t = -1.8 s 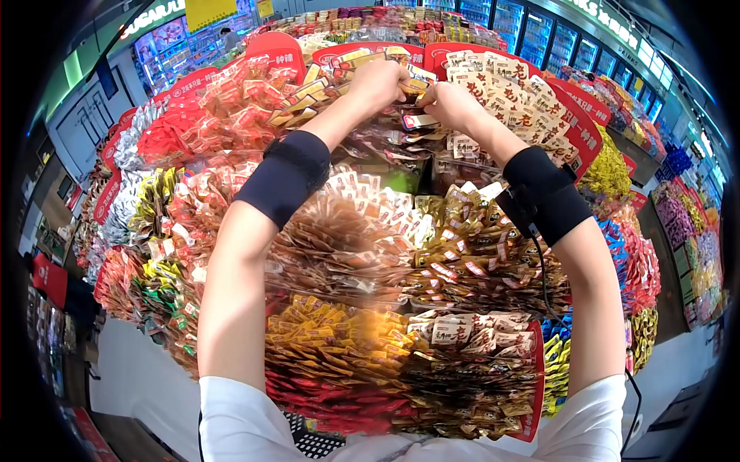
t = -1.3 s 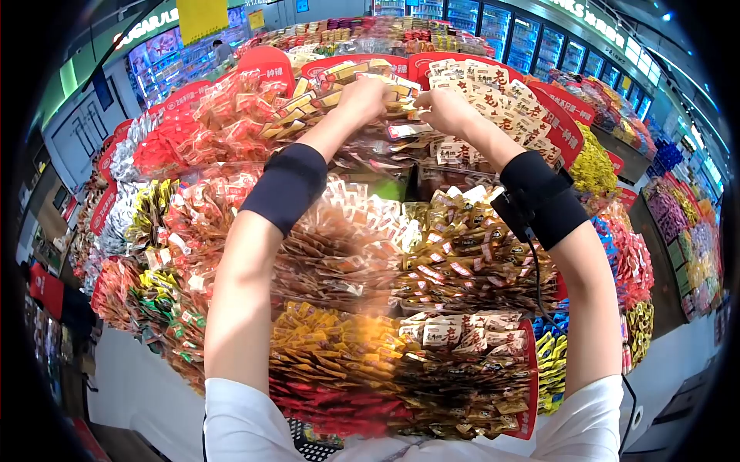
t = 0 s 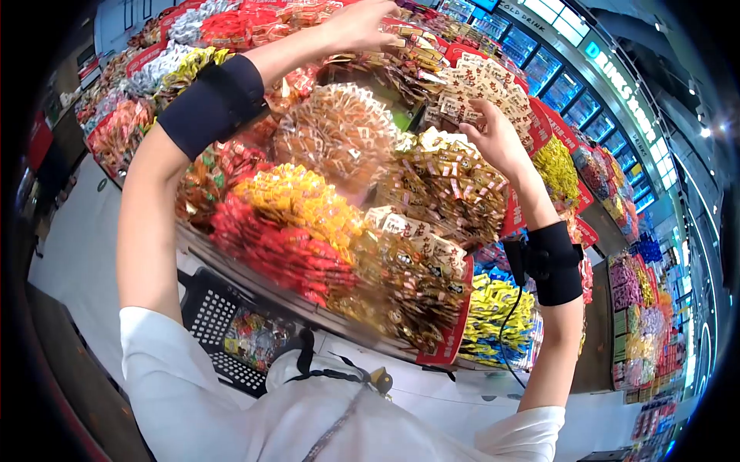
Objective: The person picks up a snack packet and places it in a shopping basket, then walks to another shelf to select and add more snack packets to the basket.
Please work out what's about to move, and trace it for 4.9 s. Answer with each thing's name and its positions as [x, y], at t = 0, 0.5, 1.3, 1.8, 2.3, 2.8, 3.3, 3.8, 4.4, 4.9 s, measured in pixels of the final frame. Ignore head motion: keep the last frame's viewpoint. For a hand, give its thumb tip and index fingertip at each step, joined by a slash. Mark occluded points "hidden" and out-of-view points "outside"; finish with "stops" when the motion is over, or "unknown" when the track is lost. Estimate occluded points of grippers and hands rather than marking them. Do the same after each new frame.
left hand: [404, 36]/[395, 15] [361, 247]/[350, 193] [211, 383]/[203, 374] [179, 360]/[175, 353] [201, 369]/[198, 362] [221, 372]/[217, 368] [241, 350]/[239, 351] [244, 338]/[243, 341] [252, 336]/[246, 340] [243, 337]/[241, 340]
right hand: [463, 127]/[473, 104] [460, 323]/[469, 292] [336, 387]/[333, 378] [270, 379]/[269, 372] [253, 377]/[253, 372] [251, 371]/[251, 367] [258, 345]/[257, 343] [257, 318]/[256, 317] [257, 322]/[257, 320] [254, 339]/[252, 336]

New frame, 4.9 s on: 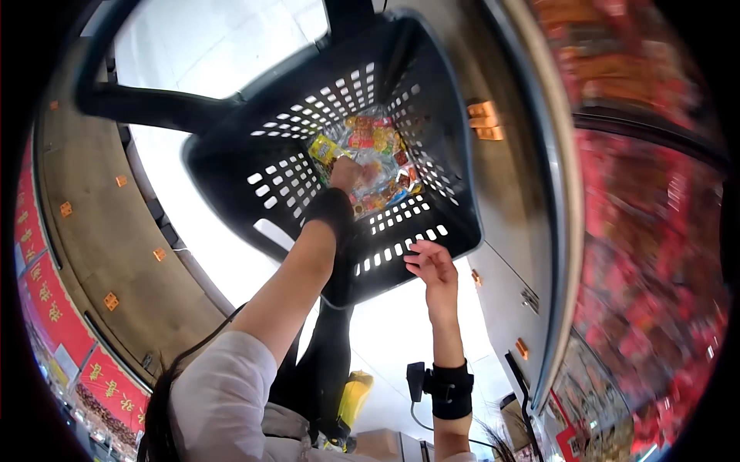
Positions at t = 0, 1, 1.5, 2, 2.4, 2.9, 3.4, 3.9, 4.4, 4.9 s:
white-edged clear packet of orange-red snack: [365, 173] hidden hidden hidden hidden hidden hidden outside outside outside

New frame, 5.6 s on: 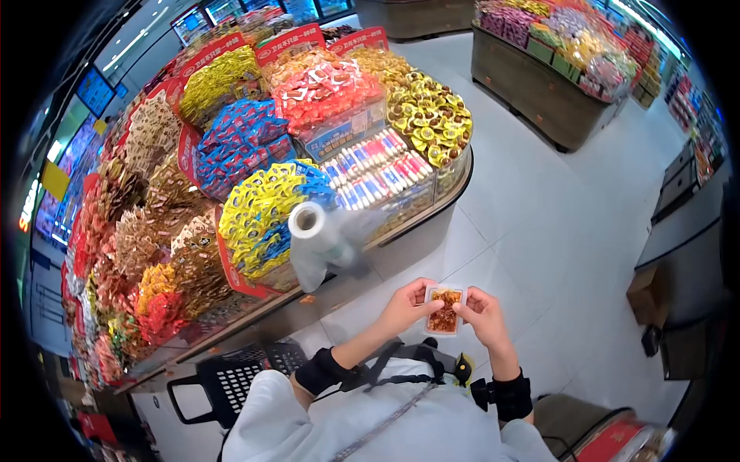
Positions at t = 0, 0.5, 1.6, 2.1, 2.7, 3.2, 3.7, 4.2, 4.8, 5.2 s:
white-edged clear packet of orange-red snack: [444, 311] [518, 208] [520, 64] [484, 41] [435, 18] [404, 6] [377, 9] [351, 9] [327, 13] [319, 9]
left hand: [440, 303]/[440, 290] [521, 199]/[518, 192] [515, 63]/[511, 66] [478, 39]/[476, 42] [429, 17]/[428, 19] [401, 6]/[400, 7] [376, 8]/[374, 10] [350, 8]/[348, 10] [333, 11]/[330, 14] [320, 7]/[318, 11]
right hand: [454, 306]/[454, 302] [527, 203]/[525, 201] [524, 63]/[523, 64] [487, 39]/[487, 40] [440, 17]/[437, 19] [408, 6]/[405, 7] [380, 8]/[375, 10] [352, 9]/[348, 11] [328, 11]/[324, 13] [319, 9]/[319, 7]

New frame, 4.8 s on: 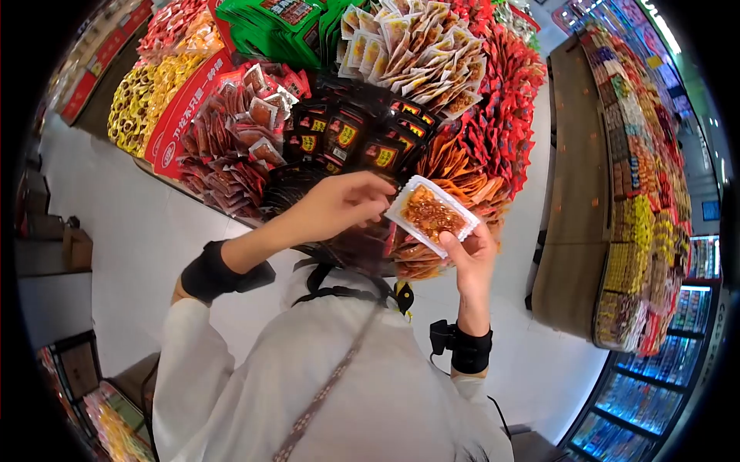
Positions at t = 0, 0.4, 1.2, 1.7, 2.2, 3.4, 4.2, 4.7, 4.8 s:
white-edged clear packet of orange-red snack: [431, 216] [481, 203] [445, 26] [440, 31] [442, 45] [434, 52] hidden hidden hidden
left hand: [380, 205]/[390, 195] [476, 195]/[472, 191] [441, 29]/[424, 18] [438, 29]/[424, 14] [439, 47]/[437, 37] [429, 48]/[426, 47] [411, 37]/[401, 23] [247, 261]/[232, 247] [233, 292]/[216, 281]
right hand: [442, 233]/[450, 212] [501, 223]/[497, 211] [465, 64]/[453, 50] [466, 70]/[451, 60] [471, 79]/[453, 68] [468, 80]/[454, 69] [468, 80]/[452, 69] [429, 169]/[418, 142] [426, 183]/[416, 156]

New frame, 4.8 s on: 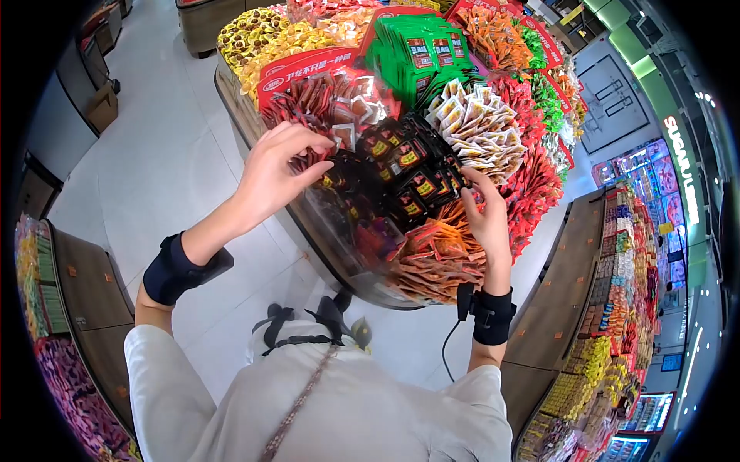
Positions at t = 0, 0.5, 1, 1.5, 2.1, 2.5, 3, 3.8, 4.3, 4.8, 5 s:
left hand: [323, 165]/[325, 147] [218, 237]/[215, 222] [161, 242]/[155, 227] [139, 155]/[138, 144] [140, 105]/[140, 97] [131, 77]/[133, 72] [162, 39]/[165, 34] outside outside outside outside
right hand: [466, 192]/[468, 172] [343, 243]/[340, 222] [233, 219]/[230, 207] [200, 141]/[201, 136] [187, 94]/[188, 90] [166, 62]/[168, 61] [189, 37]/[192, 37] [220, 2]/[224, 2] outside outside outside

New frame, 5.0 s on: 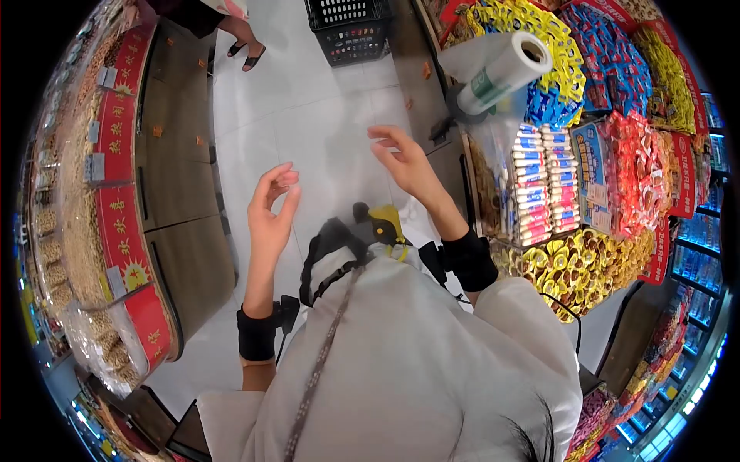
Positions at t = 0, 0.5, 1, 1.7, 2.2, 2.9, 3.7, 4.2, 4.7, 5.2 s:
left hand: [296, 189]/[290, 169] [270, 47]/[270, 32] outside outside outside outside [348, 30]/[347, 31] [352, 42]/[351, 44] [354, 49]/[353, 50] [354, 32]/[350, 35]
right hand: [375, 151]/[373, 134] [335, 39]/[337, 33] outside outside outside outside outside outside outside outside

